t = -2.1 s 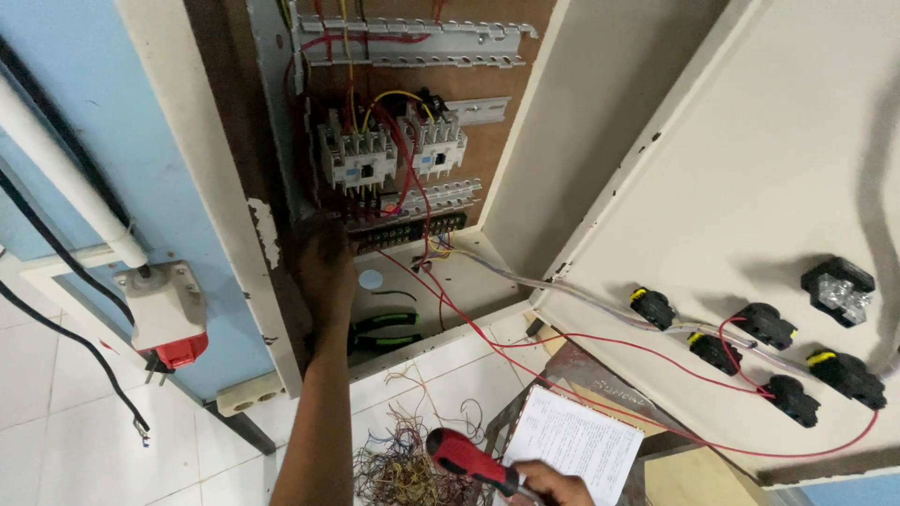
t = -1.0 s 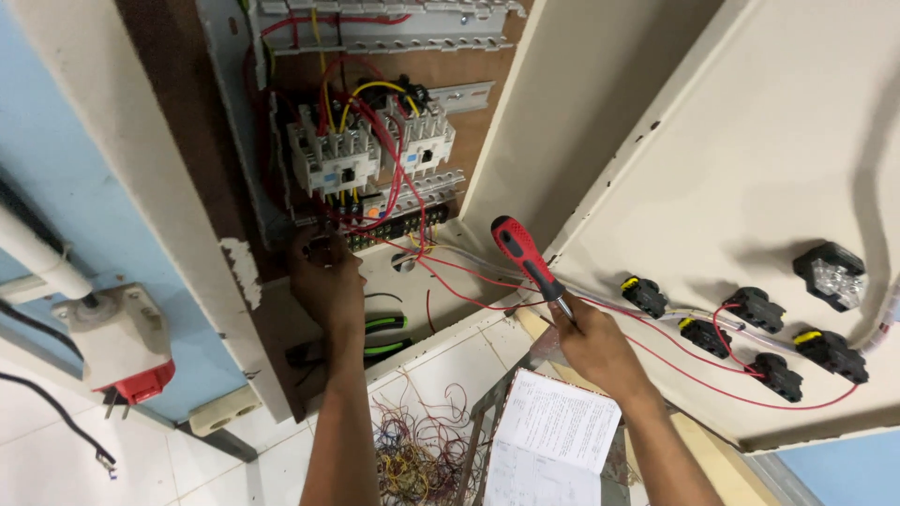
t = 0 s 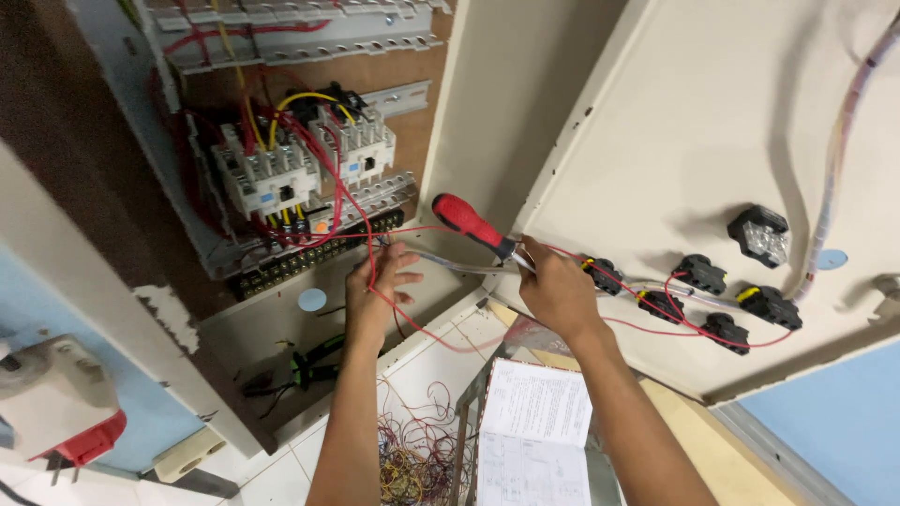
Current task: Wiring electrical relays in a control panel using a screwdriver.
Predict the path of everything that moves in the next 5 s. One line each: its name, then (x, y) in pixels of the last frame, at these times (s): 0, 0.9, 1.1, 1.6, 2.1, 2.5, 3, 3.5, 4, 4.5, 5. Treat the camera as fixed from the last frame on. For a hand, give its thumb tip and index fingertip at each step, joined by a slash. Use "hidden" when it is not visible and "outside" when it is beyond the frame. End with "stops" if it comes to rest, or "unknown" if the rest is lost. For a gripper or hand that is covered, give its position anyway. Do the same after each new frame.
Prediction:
red and black screwdriver: (492, 239) (465, 240) (497, 230) (585, 282) (615, 319) (648, 334) (660, 349) (668, 362) (673, 370) (672, 383) (673, 387)
long red wire with free end: (534, 240) (515, 243) (496, 238) (524, 245) (524, 238) stops
left hand: (395, 250)/(403, 245) (393, 209)/(411, 222) (387, 200)/(409, 203) (386, 197)/(392, 199) (388, 198)/(391, 194) (394, 204)/(393, 195) (386, 210)/(386, 200) (381, 210)/(387, 196) (380, 206)/(386, 198) (380, 187)/(383, 186) (385, 191)/(386, 192)
right hand: (526, 273)/(521, 243) (489, 269)/(487, 247) (515, 265)/(505, 252) (582, 305)/(556, 285) (609, 338)/(584, 315) (637, 358)/(608, 333) (646, 370)/(632, 386) (655, 386)/(634, 390) (662, 386)/(625, 366) (657, 397)/(625, 374) (655, 406)/(637, 403)

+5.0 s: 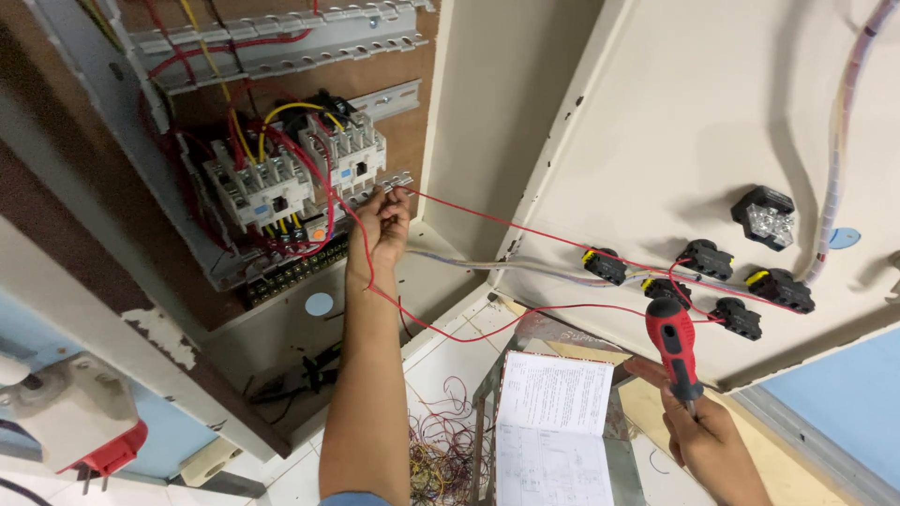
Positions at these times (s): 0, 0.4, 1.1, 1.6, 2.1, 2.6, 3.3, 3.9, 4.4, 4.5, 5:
red and black screwdriver: (681, 371) (683, 375) (658, 404) (588, 378) (534, 358) (493, 343) (542, 334) (611, 397) (857, 446) (871, 437) hidden
long red wire with free end: (523, 228) (438, 311) (457, 294) (466, 291) (475, 247) (489, 243) (494, 247) (495, 270) (557, 287) (553, 288) (475, 282)
left hand: (384, 191)/(385, 191) (377, 187)/(383, 184) (408, 209)/(412, 202) (412, 208)/(418, 204) (455, 195)/(464, 198) (473, 209)/(486, 222) (480, 218)/(492, 237) (467, 228)/(477, 244) (470, 232)/(481, 246) (446, 232)/(459, 253) (337, 251)/(360, 240)
right hand: (664, 390)/(645, 389) (664, 392)/(687, 449) (639, 415)/(609, 400) unknown

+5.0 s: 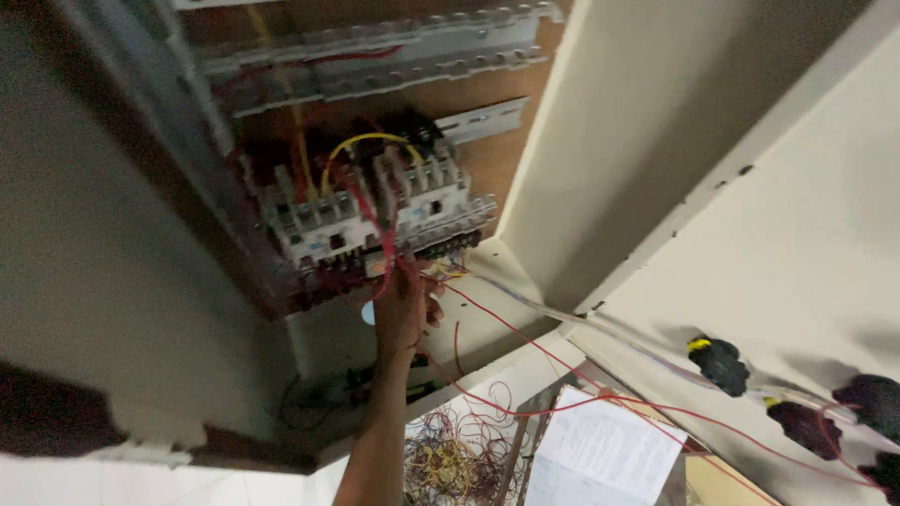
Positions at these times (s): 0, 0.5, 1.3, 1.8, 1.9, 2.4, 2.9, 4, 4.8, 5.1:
long red wire with free end: (541, 349) (534, 376) (586, 445) (577, 386) (605, 392) (649, 389) (678, 492) (681, 505) outside outside
left hand: (396, 279)/(423, 272) (363, 285)/(396, 306) (313, 292)/(313, 286) (376, 278)/(394, 278) (421, 289)/(430, 278) (553, 333)/(560, 342) outside outside outside outside

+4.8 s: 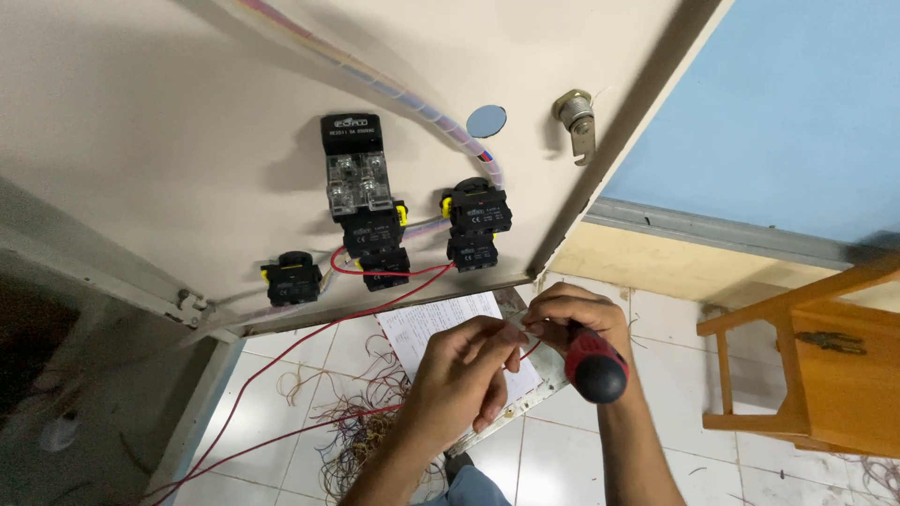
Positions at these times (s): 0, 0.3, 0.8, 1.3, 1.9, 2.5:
red and black screwdriver: (586, 351) (611, 363) (600, 381) (603, 389) (576, 383) (527, 422)
long red wire with free end: (323, 423) (446, 463) (357, 477) (323, 492) (334, 485) outside
left hand: (508, 334)/(517, 358) (519, 359)/(519, 346) (531, 361)/(531, 377) (520, 373)/(511, 369) (495, 370)/(500, 364) (459, 400)/(462, 402)
right hand: (528, 328)/(530, 326) (532, 348)/(532, 349) (537, 356)/(542, 357) (524, 368)/(522, 371) (507, 364)/(512, 364) (487, 385)/(483, 392)

